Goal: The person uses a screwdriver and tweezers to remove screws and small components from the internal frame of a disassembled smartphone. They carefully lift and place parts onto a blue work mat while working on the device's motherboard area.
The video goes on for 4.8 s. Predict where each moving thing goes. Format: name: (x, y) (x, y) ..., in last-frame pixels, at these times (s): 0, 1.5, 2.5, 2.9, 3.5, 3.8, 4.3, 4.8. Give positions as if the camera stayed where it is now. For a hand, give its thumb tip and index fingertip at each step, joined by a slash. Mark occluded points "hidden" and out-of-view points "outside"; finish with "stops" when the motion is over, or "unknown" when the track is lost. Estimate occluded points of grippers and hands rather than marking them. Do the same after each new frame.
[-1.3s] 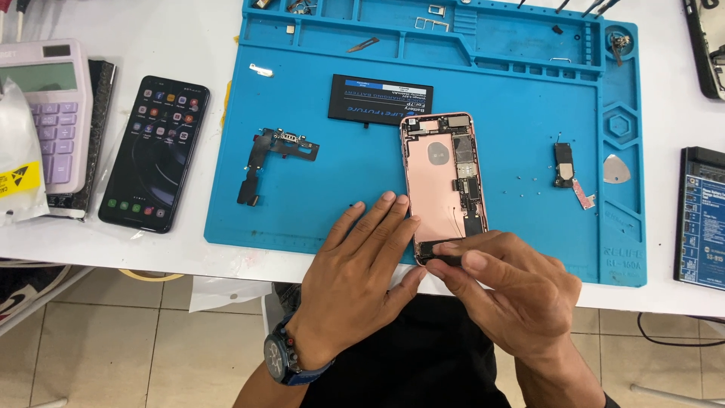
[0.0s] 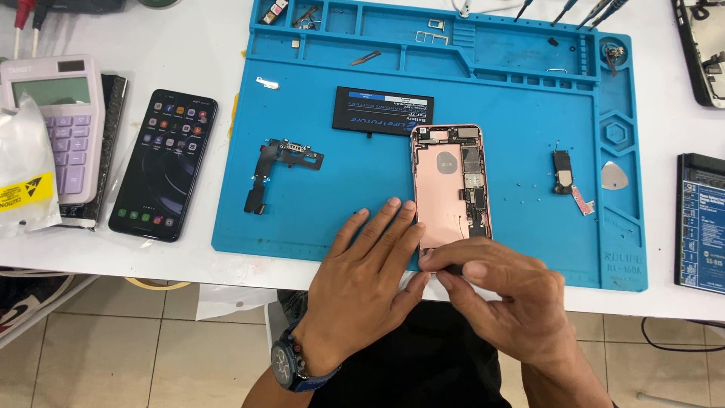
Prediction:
black precision screwdriver with magenta cap: (452, 269) (446, 273) (460, 270) (485, 261) (487, 256) (493, 256) (570, 260) (666, 254)
left hand: (432, 273)/(422, 223) (430, 278)/(422, 230) (437, 288)/(425, 232) (436, 288)/(428, 240) (433, 281)/(428, 254) (432, 279)/(428, 253) (434, 275)/(427, 268) (509, 183)/(509, 176)
right hand: (442, 277)/(476, 263) (439, 280)/(467, 267) (437, 280)/(484, 264) (468, 273)/(522, 254) (469, 269)/(528, 250) (475, 271)/(536, 248) (550, 262)/(639, 260) (649, 250)/outside

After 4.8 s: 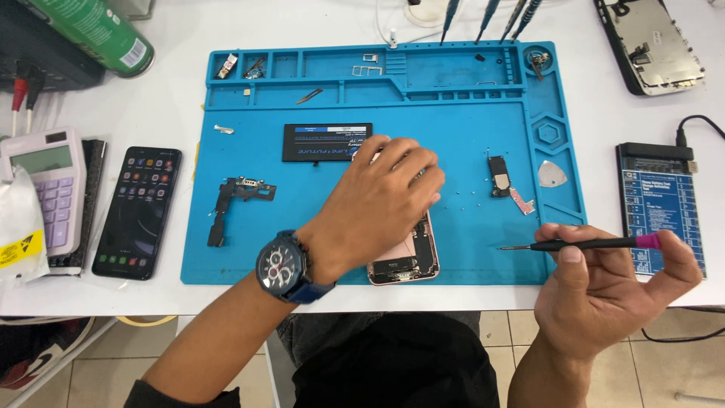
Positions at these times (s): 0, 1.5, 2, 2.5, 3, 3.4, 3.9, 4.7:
black precision screwdriver with magenta cap: (582, 244) (570, 245) (571, 246) (425, 269) (387, 257) (375, 264) (360, 267) (365, 264)
left hand: (433, 193)/(429, 187) (441, 199)/(430, 213) (435, 196)/(440, 189) (385, 296)/(353, 224) (372, 281)/(361, 231) (370, 280)/(359, 233) (370, 283)/(358, 234) (353, 299)/(346, 243)
right hand: (572, 242)/(653, 241) (565, 240)/(637, 239) (564, 243)/(635, 241) (420, 276)/(461, 272) (384, 268)/(407, 247) (375, 273)/(384, 252) (351, 290)/(355, 261) (350, 277)/(366, 255)

